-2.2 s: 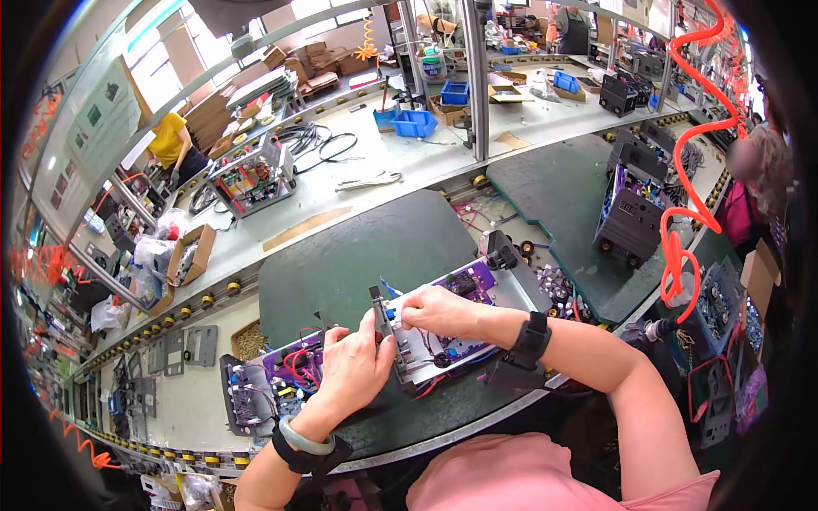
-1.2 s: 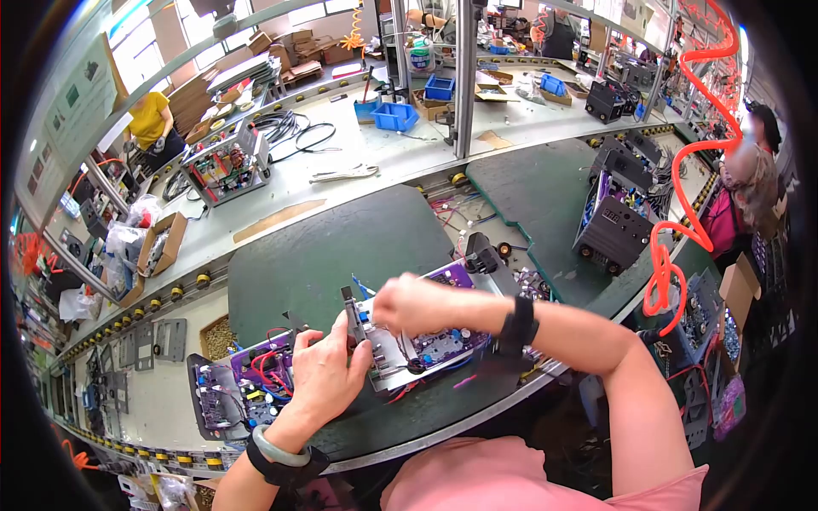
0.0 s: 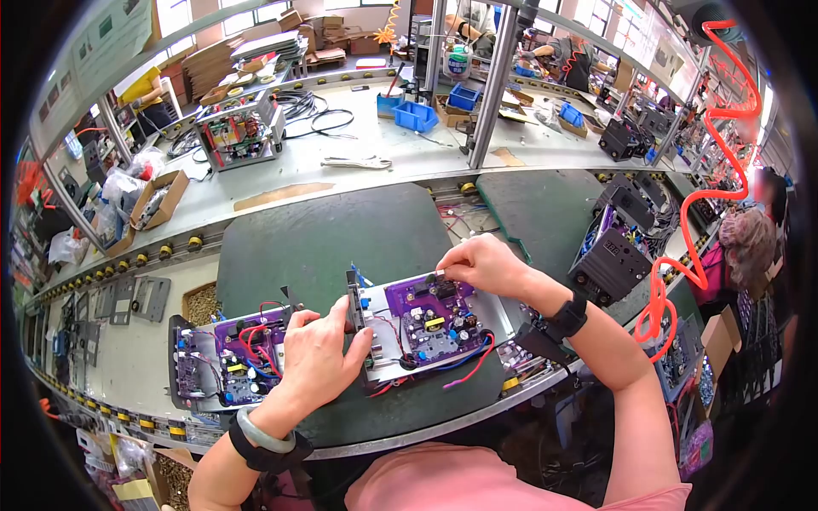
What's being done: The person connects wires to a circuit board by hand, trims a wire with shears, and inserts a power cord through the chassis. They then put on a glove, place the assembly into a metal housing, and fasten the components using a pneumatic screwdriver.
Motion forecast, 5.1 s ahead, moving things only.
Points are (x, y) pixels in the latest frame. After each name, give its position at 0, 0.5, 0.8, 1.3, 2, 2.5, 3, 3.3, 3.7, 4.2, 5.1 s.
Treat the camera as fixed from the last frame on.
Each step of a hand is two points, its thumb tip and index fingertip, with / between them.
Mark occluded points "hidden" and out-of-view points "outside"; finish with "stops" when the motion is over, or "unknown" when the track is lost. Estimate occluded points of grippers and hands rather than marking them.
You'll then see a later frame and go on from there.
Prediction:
blue chassis lead: (460, 362) (460, 362) (460, 362) (460, 362) (479, 359) (490, 320) (486, 327) (478, 326) hidden hidden hidden
left hand: (365, 335)/(347, 299) (364, 334)/(348, 299) (363, 334)/(349, 299) (367, 334)/(348, 301) (451, 354)/(452, 315) (482, 304)/(473, 301) (475, 310)/(481, 321) (477, 382)/(471, 352) (466, 379)/(459, 373) (462, 375)/(458, 370) (467, 390)/(462, 385)
right hand: (449, 272)/(442, 270) (463, 267)/(462, 266) (463, 264)/(462, 263) (461, 269)/(459, 266) (488, 351)/(487, 343) (480, 316)/(482, 308) (488, 305)/(499, 315) (469, 305)/(476, 306) (467, 311)/(474, 310) (470, 312)/(472, 310) (463, 309)/(468, 306)

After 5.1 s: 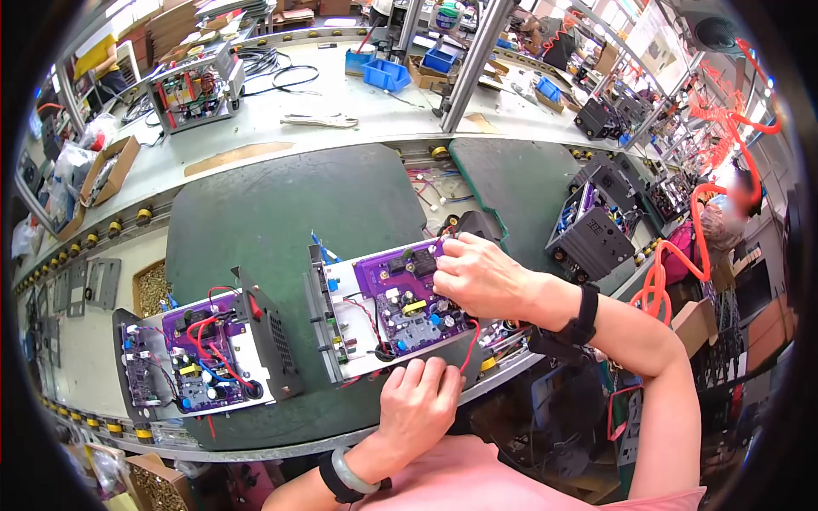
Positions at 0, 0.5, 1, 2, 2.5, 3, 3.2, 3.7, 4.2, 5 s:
red chassis lead with pink terminal: (472, 347) (472, 347) (474, 343) (472, 291) (466, 288) (466, 289) stops
left hand: (454, 382)/(450, 378) (440, 384)/(434, 385) (477, 368)/(463, 372) (461, 385)/(457, 356) (445, 374)/(447, 356) (445, 373)/(454, 342) (446, 374)/(455, 342) (447, 387)/(446, 378) (125, 447)/(109, 422) (203, 427)/(208, 424)
right hand: (448, 291)/(454, 287) (449, 293)/(451, 290) (475, 378)/(485, 362) (454, 280)/(466, 275) (454, 282)/(466, 276) (453, 285)/(467, 278) (452, 285)/(465, 278) (442, 284)/(460, 278) (487, 236)/(479, 200) (549, 211)/(559, 220)

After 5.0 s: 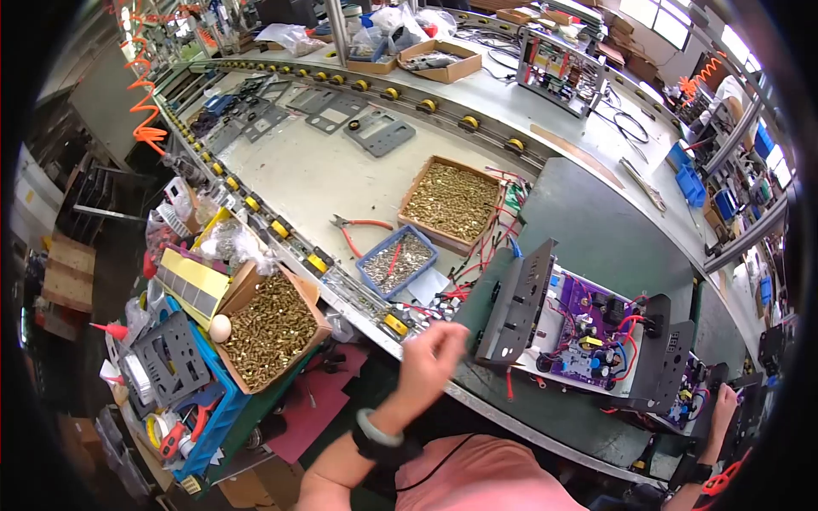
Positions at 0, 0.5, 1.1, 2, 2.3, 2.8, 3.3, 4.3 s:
thin red-black cable with white plugs: hidden hidden (458, 220) (745, 365) (706, 331) (684, 320) (681, 318) (710, 345)
left hand: (457, 330)/(459, 331) (461, 300)/(463, 296) (442, 238)/(435, 238) (720, 394)/(728, 352) (681, 356)/(679, 349) (666, 347)/(661, 341) (660, 346)/(658, 340) (702, 339)/(706, 333)
right hand: (724, 385)/(721, 396) (724, 384)/(720, 397) (719, 383)/(714, 394) (735, 369)/(720, 370) (714, 369)/(723, 356) (698, 372)/(700, 365) (700, 372)/(700, 366) (695, 361)/(699, 346)

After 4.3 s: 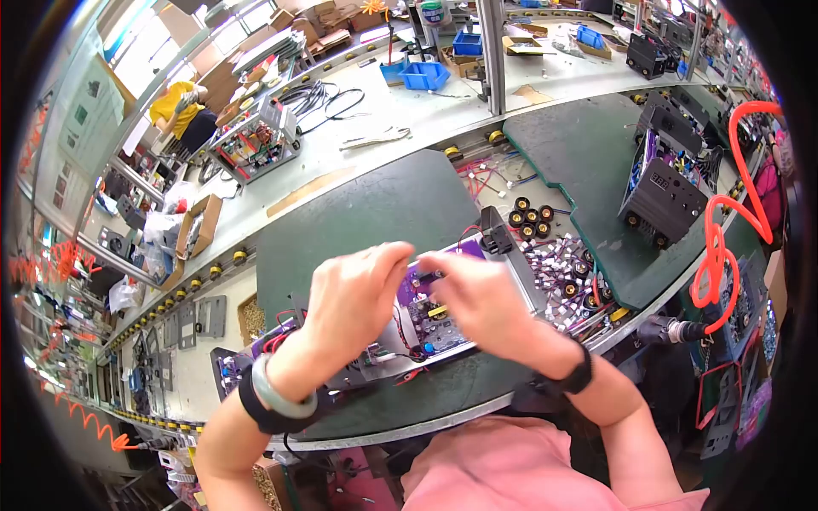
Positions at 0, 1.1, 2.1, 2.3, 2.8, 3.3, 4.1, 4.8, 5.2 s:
thin red-black cable with white plugs: (406, 271) (375, 298) (385, 308) stops
red wire with pink terminal sleeve: hidden hidden hidden hidden hidden (556, 231) (552, 338) (508, 358) (490, 360)
red wire with black terminal sleeve: hidden hidden hidden hidden hidden (551, 242) (548, 349) (514, 370) (496, 370)
left hand: (407, 268)/(409, 253) (361, 317)/(340, 291) (352, 318)/(344, 288) (356, 319)/(344, 289) (353, 318)/(342, 297) (358, 320)/(341, 290) (549, 374)/(549, 384) (536, 379)/(541, 374) (518, 375)/(525, 383)
right hand: (437, 282)/(426, 265) (390, 290)/(390, 284) (482, 200)/(481, 198) (546, 209)/(546, 213) (496, 227)/(496, 222) (550, 234)/(550, 233) (568, 320)/(560, 309) (556, 382)/(546, 368) (531, 400)/(517, 384)

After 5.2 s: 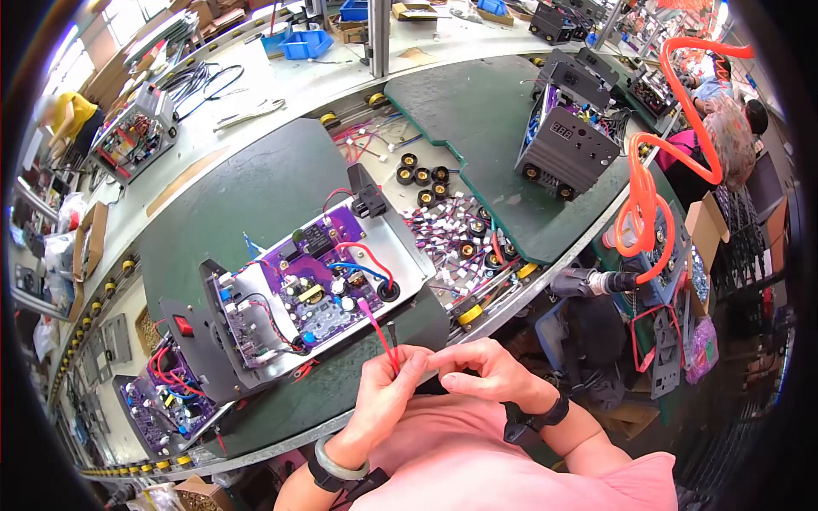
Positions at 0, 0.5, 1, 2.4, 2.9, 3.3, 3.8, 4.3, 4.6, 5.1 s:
red wire with pink terminal sleeve: (385, 342) (375, 351) (376, 357) (380, 371) (378, 358) (358, 365) (312, 375) (229, 304) (287, 235) (319, 237)
red wire with black terminal sleeve: (395, 353) (389, 360) (391, 365) (382, 379) (402, 356) (402, 372) (354, 239) (354, 253) (354, 248) (353, 267)
left hand: (421, 355)/(433, 361) (412, 362)/(429, 366) (418, 371)/(417, 386) (393, 391)/(402, 386) (379, 384)/(397, 374) (361, 388)/(372, 385) (331, 386)/(360, 376) (269, 321)/(272, 318) (301, 265)/(302, 265) (320, 263)/(320, 259)
right hand: (443, 381)/(422, 365) (439, 399)/(413, 374) (432, 399)/(409, 386) (384, 390)/(370, 376) (403, 335)/(405, 341) (369, 393)/(356, 380) (338, 259)/(344, 251) (346, 265)/(342, 260) (343, 265)/(338, 259) (350, 266)/(343, 261)

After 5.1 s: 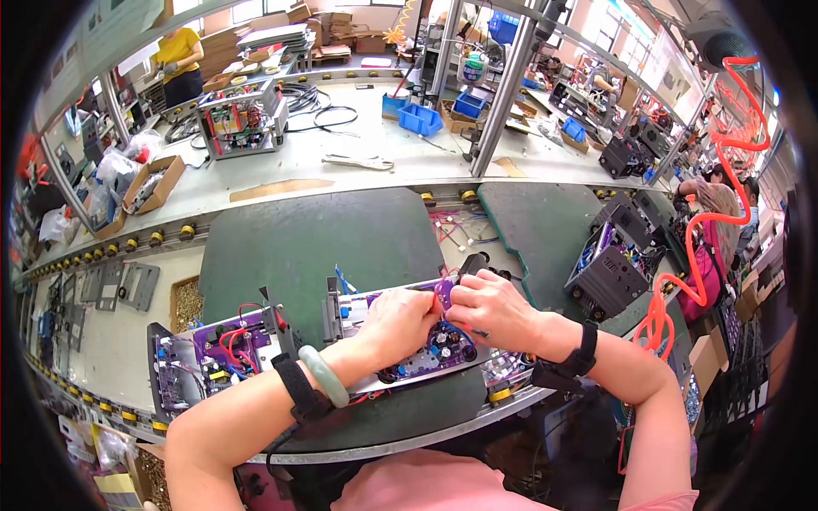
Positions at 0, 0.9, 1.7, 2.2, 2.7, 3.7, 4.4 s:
red wire with pink terminal sleeve: (440, 296) (441, 302) (424, 280) (442, 296) (450, 287) (450, 297) (461, 284)
red wire with black terminal sleeve: (463, 326) (459, 343) (471, 305) (472, 303) (472, 307) (475, 304) (486, 288)
left hand: (434, 315)/(432, 313) (431, 324)/(430, 321) (434, 305)/(426, 303) (439, 318)/(432, 312) (440, 310)/(430, 306) (437, 314)/(435, 306) (494, 298)/(480, 308)
right hand: (460, 325)/(458, 319) (457, 326)/(459, 319) (471, 301)/(473, 306) (470, 303)/(473, 303) (467, 307)/(471, 306) (471, 311)/(473, 308) (496, 289)/(493, 283)

